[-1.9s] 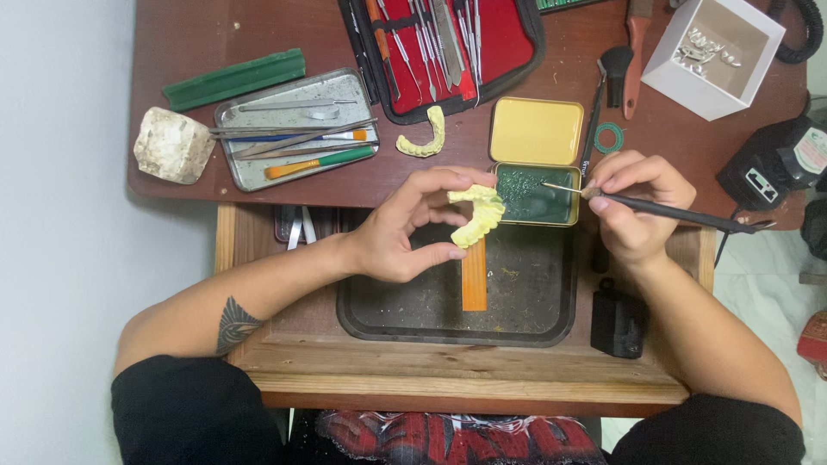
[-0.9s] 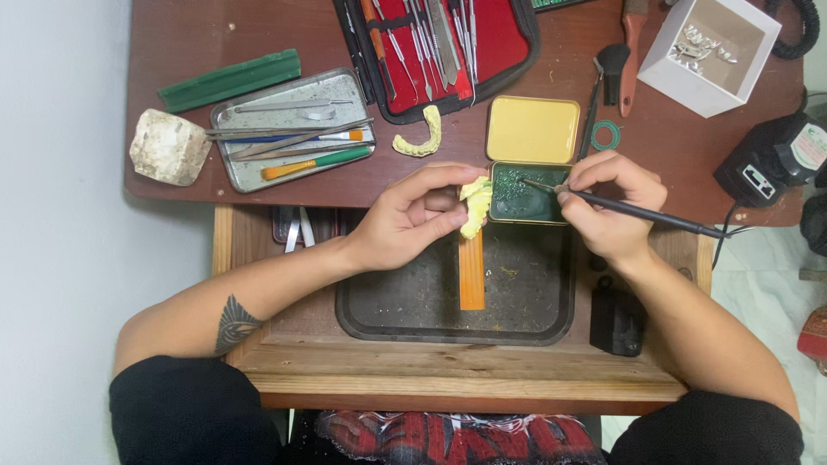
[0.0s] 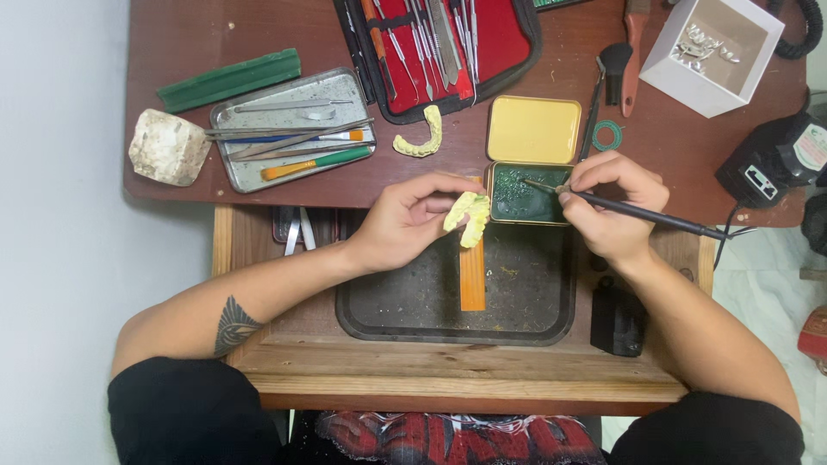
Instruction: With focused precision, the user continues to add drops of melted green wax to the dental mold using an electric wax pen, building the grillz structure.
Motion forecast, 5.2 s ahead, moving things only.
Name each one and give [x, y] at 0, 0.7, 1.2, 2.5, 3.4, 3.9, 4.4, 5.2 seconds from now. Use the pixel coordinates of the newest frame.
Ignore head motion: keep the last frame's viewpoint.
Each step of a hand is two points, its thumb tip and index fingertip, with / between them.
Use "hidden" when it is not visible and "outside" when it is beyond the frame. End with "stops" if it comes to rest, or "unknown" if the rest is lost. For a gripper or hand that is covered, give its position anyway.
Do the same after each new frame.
left hand: [466, 214]/[476, 181] [469, 219]/[482, 186] [473, 243]/[478, 160] [476, 247]/[482, 165] [471, 249]/[475, 157] [469, 249]/[478, 168] stops

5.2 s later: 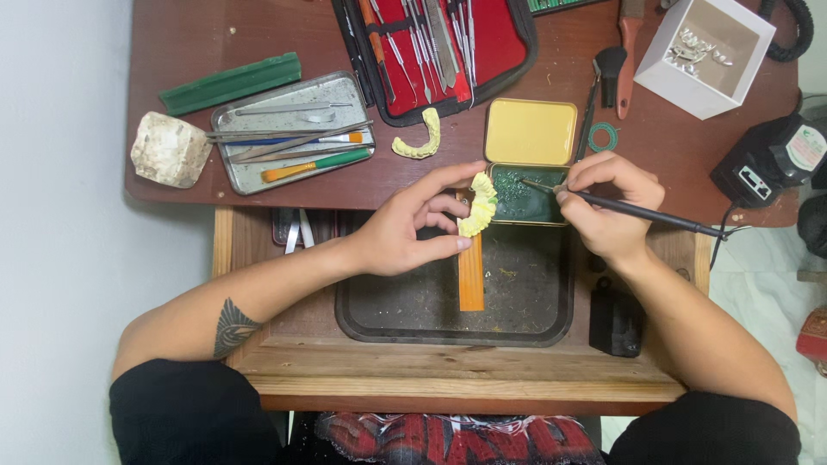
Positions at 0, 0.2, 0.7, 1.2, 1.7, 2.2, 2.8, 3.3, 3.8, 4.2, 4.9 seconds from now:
black electric wax pen: [625, 208] [626, 208] [635, 216] [597, 240] stops
left hand: [467, 245]/[477, 165] [467, 245]/[477, 165] [461, 237]/[478, 165] [454, 235]/[480, 166] stops
right hand: [555, 187]/[573, 192] [557, 187]/[572, 192] [566, 198]/[587, 196] [534, 237]/[552, 231] stops

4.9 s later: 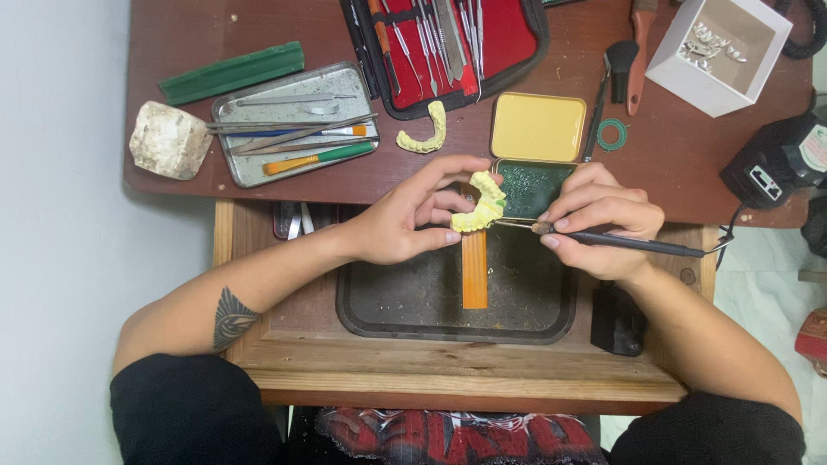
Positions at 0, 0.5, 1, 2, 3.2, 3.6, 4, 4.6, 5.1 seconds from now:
black electric wax pen: [605, 239] [605, 240] [606, 240] [606, 240] [609, 239] [650, 212] [641, 193] [634, 200] [632, 200]
left hand: [458, 233]/[485, 160] [458, 234]/[485, 160] [457, 233]/[484, 159] [458, 233]/[485, 159] [458, 233]/[486, 165] [459, 228]/[485, 189] [462, 236]/[477, 193] [467, 252]/[485, 183] [469, 256]/[487, 185]
right hand: [538, 232]/[555, 232] [540, 233]/[556, 233] [541, 234]/[559, 233] [540, 234]/[558, 234] [544, 232]/[563, 232] [595, 205]/[619, 193] [583, 186]/[604, 176] [568, 186]/[586, 182] [564, 183]/[579, 183]

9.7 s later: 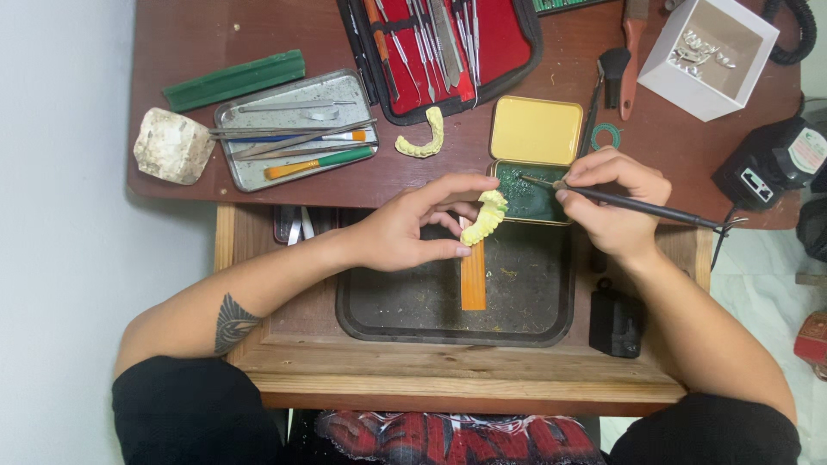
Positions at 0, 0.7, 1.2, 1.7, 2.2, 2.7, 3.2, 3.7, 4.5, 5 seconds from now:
black electric wax pen: [625, 203] [625, 202] [626, 203] [626, 202] [627, 202] [606, 240] [603, 242] [600, 244] [599, 245] [610, 244]
left hand: [468, 251]/[492, 179] [468, 250]/[492, 178] [468, 250]/[491, 178] [468, 250]/[491, 178] [469, 250]/[492, 178] [461, 242]/[488, 173] [460, 240]/[489, 175] [458, 240]/[485, 175] [460, 240]/[487, 174] [473, 255]/[470, 187]
right hand: [556, 187]/[570, 185] [556, 186]/[569, 184] [556, 187]/[570, 184] [555, 186]/[570, 185] [557, 187]/[570, 184] [539, 239]/[558, 234] [534, 237]/[551, 237] [531, 238]/[544, 239] [530, 238]/[544, 239] [545, 237]/[562, 234]

